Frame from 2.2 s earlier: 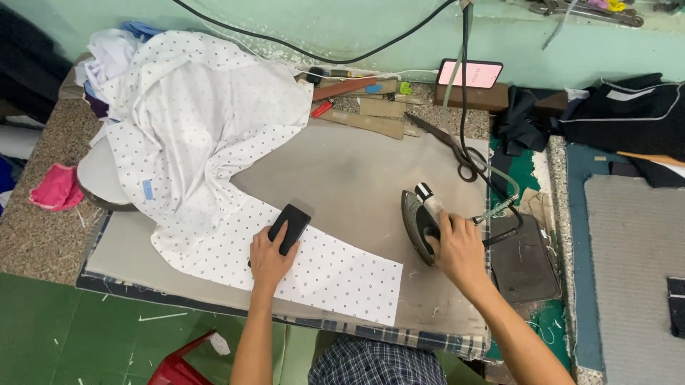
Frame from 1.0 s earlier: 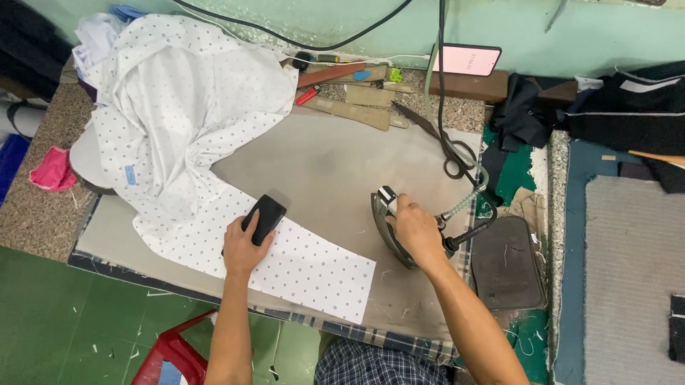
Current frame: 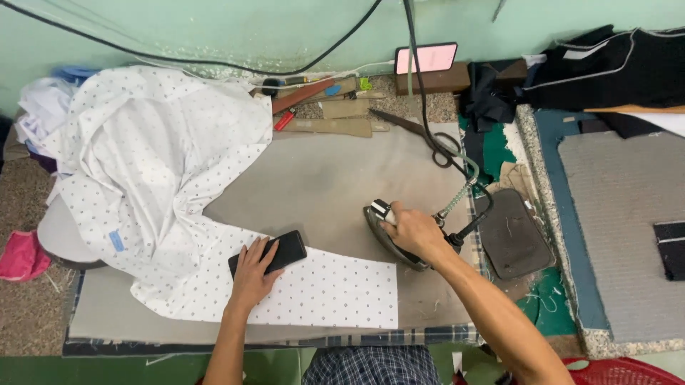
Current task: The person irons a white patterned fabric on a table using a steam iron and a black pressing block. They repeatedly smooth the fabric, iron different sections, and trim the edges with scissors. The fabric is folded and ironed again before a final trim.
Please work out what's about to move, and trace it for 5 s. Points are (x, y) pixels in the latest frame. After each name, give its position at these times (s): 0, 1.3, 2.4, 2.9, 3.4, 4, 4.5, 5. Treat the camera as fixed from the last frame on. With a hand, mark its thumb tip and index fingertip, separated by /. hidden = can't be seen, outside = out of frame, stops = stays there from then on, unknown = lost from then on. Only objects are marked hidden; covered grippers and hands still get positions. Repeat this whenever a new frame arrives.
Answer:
steam iron: (401, 234) (440, 248) (438, 249) (438, 250) (436, 249) (441, 249) (320, 310) (335, 331)
black pressing block: (269, 255) (368, 268) (266, 271) (260, 274) (258, 273) (270, 285) (229, 304) (247, 315)
left hand: (282, 269)/(280, 241) (376, 284)/(383, 257) (279, 283)/(270, 254) (275, 285)/(262, 259) (275, 285)/(262, 259) (286, 295)/(274, 268) (244, 318)/(234, 288) (252, 337)/(263, 298)
right hand: (384, 226)/(395, 212) (433, 240)/(445, 233) (430, 240)/(445, 230) (430, 240)/(446, 230) (435, 257)/(448, 225) (430, 243)/(443, 221) (296, 324)/(296, 300) (311, 347)/(327, 329)

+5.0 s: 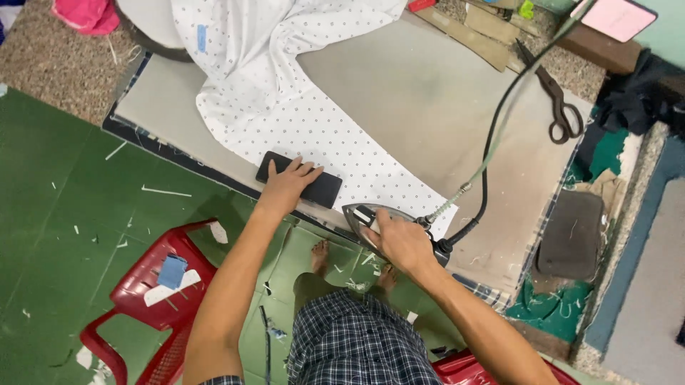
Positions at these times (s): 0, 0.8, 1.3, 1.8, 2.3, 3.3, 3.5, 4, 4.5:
steam iron: (392, 231) (514, 285) (538, 238) (536, 237) (533, 236) (527, 218) (515, 201) (434, 157) (473, 180)
black pressing block: (300, 180) (377, 225) (424, 249) (425, 248) (423, 247) (328, 130) (326, 128) (329, 128) (337, 144)
left hand: (295, 201)/(321, 172) (372, 246)/(400, 220) (407, 265)/(445, 247) (413, 263)/(446, 247) (413, 260)/(446, 244) (341, 143)/(341, 120) (339, 139)/(337, 118) (335, 136)/(331, 118) (342, 164)/(357, 129)
right hand: (365, 233)/(382, 226) (489, 263)/(507, 264) (522, 207)/(542, 214) (522, 201)/(543, 210) (521, 203)/(543, 207) (520, 208)/(540, 210) (501, 194)/(522, 194) (391, 167)/(404, 154) (424, 187)/(440, 185)

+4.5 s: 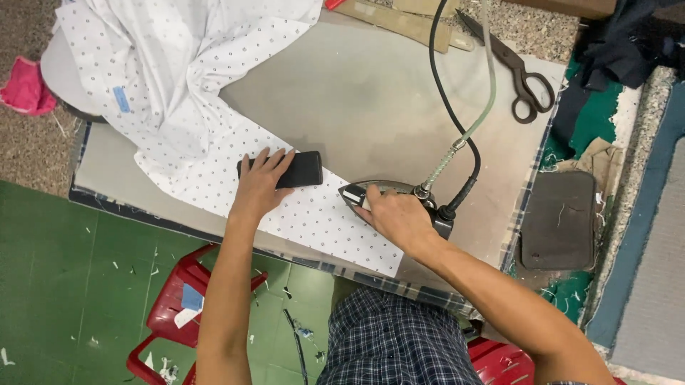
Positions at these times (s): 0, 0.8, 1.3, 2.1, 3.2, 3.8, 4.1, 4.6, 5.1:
steam iron: (392, 207) (464, 255) (498, 275) (571, 245) (561, 250) stops
black pressing block: (280, 171) (335, 193) (366, 201) (391, 214) (391, 137) stops
large tailor's scissors: (513, 64) (513, 64) (513, 64) (513, 64) (507, 59) (494, 255) (425, 350) (351, 334) (348, 336)
left hand: (290, 190)/(296, 152) (338, 216)/(356, 180) (369, 227)/(391, 193) (394, 239)/(418, 205) (331, 245)/(311, 219) (403, 242)/(397, 207) (400, 243)/(397, 206) (305, 222)/(294, 187) (312, 233)/(302, 198)
right hand: (359, 211)/(379, 204) (429, 253)/(444, 248) (464, 270)/(480, 265) (564, 247)/(599, 230) (510, 113)/(525, 72) (468, 284)/(480, 268) (408, 376)/(424, 357) (348, 371)/(348, 349) (354, 364)/(345, 373)

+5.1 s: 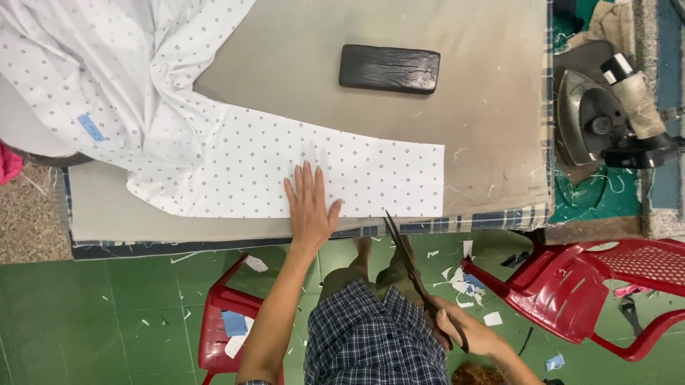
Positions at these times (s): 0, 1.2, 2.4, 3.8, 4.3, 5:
black pressing block: (390, 68) (390, 68) (390, 68) (390, 68) (390, 70) outside
large tailor's scissors: (420, 287) (451, 246) (451, 238) (515, 220) (519, 156) (499, 44)
left hand: (341, 199)/(318, 167) (433, 210)/(435, 210) (434, 214)/(435, 208) (440, 218)/(435, 208) (416, 101)/(406, 63) (373, 155)/(372, 135)
right hand: (434, 313)/(427, 327) (444, 282)/(432, 278) (442, 265)/(433, 269) (489, 241)/(478, 253) (502, 195)/(515, 186) (510, 93)/(507, 67)

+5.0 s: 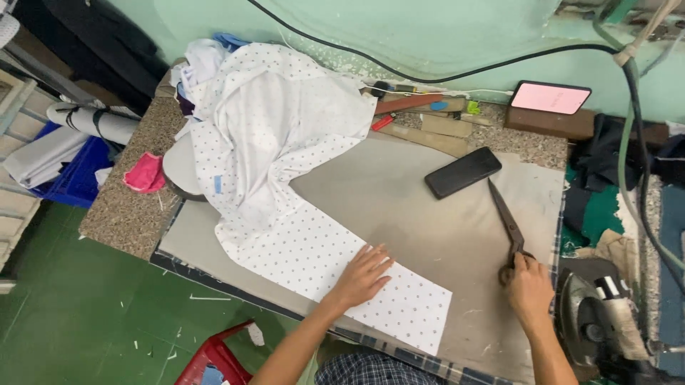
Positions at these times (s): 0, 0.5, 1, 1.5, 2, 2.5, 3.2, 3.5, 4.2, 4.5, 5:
black pressing block: (462, 172) (462, 172) (462, 172) (462, 172) (462, 172) (462, 172) (462, 172) (462, 172) (462, 172) (462, 172) (425, 195)
white patterned shirt: (270, 169) (270, 169) (277, 161) (267, 125) (282, 158) stops
left hand: (390, 276)/(394, 261) (307, 211)/(312, 200) (284, 200)/(280, 200) (187, 143)/(184, 139) (249, 248)/(258, 234) (320, 262)/(322, 242) (365, 278)/(369, 255) (326, 254)/(324, 232) (361, 248)/(356, 222) (452, 218)/(451, 190) (429, 221)/(418, 193)
right hand: (518, 272)/(519, 252) (433, 284)/(433, 274) (426, 286)/(426, 281) (408, 239)/(403, 239) (413, 326)/(407, 312) (423, 313)/(422, 299) (392, 291)/(400, 274) (392, 293)/(398, 274) (505, 316)/(519, 302) (594, 352)/(642, 338) (605, 310)/(616, 311)

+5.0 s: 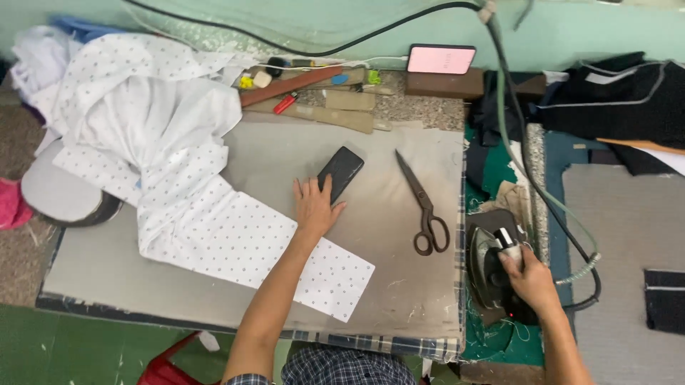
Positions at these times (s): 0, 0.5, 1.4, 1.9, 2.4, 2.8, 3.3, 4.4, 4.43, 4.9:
steam iron: (505, 272) (451, 269) (355, 256) (408, 275) (427, 273) (428, 270) (413, 275) (296, 307) (298, 308) (312, 313)
black pressing block: (336, 176) (279, 234) (261, 237) (294, 248) (356, 269) (314, 242) (244, 263) (222, 251) stops
left hand: (344, 203)/(328, 176) (284, 251)/(280, 231) (273, 253)/(259, 232) (293, 266)/(307, 235) (346, 284)/(369, 259) (316, 259)/(321, 230) (255, 275)/(248, 253) (225, 257)/(226, 242) stops
right hand: (503, 257)/(513, 255) (446, 261)/(462, 237) (328, 256)/(345, 251) (382, 267)/(400, 265) (424, 293)/(440, 266) (453, 305)/(442, 283) (404, 270)/(426, 247) (283, 312)/(305, 303) (284, 312)/(306, 304) (297, 315)/(319, 311)

